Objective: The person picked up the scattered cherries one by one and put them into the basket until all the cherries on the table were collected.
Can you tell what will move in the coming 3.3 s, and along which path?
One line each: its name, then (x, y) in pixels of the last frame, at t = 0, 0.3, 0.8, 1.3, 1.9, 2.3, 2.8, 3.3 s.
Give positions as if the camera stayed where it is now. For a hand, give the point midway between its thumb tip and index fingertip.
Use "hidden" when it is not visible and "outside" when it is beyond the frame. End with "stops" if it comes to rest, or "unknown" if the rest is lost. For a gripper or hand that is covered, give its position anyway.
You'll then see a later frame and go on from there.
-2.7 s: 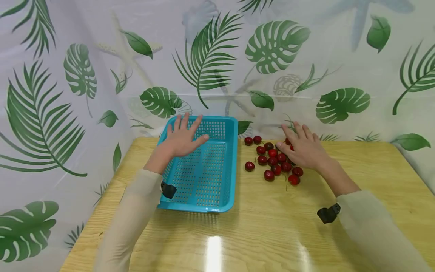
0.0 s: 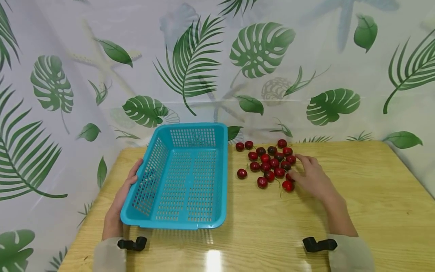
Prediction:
dark red cherry: (290, 177) (290, 177) (291, 176) (292, 175) (295, 169) (293, 170) (297, 176) hidden
right hand: (292, 161) (291, 168) (289, 172) (291, 170) (294, 164) (291, 163) (293, 172) (291, 171)

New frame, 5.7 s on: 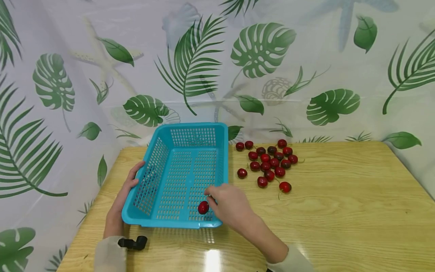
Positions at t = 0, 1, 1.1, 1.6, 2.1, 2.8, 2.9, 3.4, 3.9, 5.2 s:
dark red cherry: (203, 207) (210, 215) stops
right hand: (215, 192) (216, 201) (216, 201) (215, 198) (213, 196) (228, 177) (233, 172) (276, 160) (300, 168) (284, 180)

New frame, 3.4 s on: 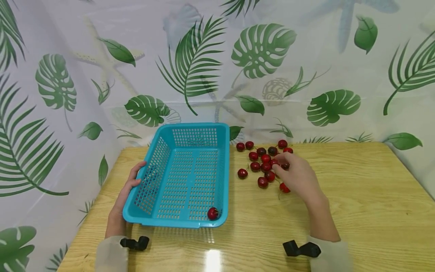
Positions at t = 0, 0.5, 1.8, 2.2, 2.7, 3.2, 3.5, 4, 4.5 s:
bright red cherry: (284, 188) (284, 188) (284, 188) (288, 183) (289, 179) (279, 168) (262, 167) (237, 165) (213, 173)
right hand: (276, 161) (300, 168) (284, 180) (293, 179) (292, 175) (284, 168) (274, 166) (244, 168) (219, 178)

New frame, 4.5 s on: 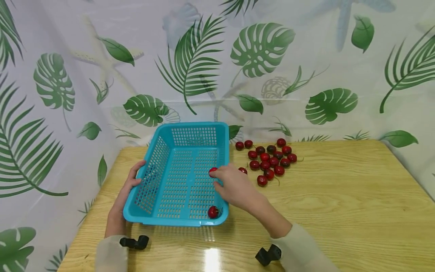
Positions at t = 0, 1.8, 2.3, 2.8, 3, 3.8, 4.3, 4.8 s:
bright red cherry: (213, 172) hidden hidden (193, 202) stops
right hand: (219, 177) (199, 209) (190, 200) (202, 167) (219, 159) (277, 161) (285, 164) (282, 164)

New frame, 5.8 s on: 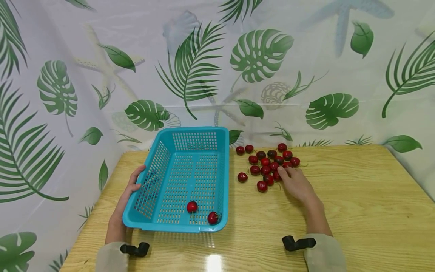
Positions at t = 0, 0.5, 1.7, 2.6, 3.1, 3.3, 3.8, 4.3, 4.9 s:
dark red cherry: (277, 176) (278, 181) (278, 181) (284, 187) (287, 190) (285, 190) (288, 192) (285, 181) (273, 173)
right hand: (282, 165) (283, 167) (279, 170) (281, 178) (287, 178) (289, 181) (290, 178) (288, 168) (277, 161)

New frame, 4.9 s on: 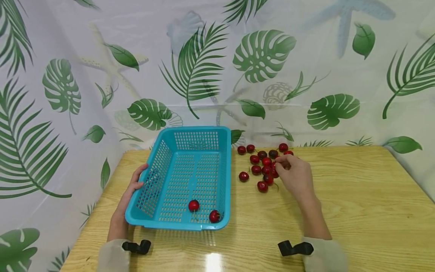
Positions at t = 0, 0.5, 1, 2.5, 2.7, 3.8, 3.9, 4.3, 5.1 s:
dark red cherry: (275, 172) (240, 175) (200, 203) hidden (203, 209) stops
right hand: (278, 161) (248, 164) (209, 192) (199, 200) (200, 196) (263, 175) (265, 176) (273, 178) (278, 178)

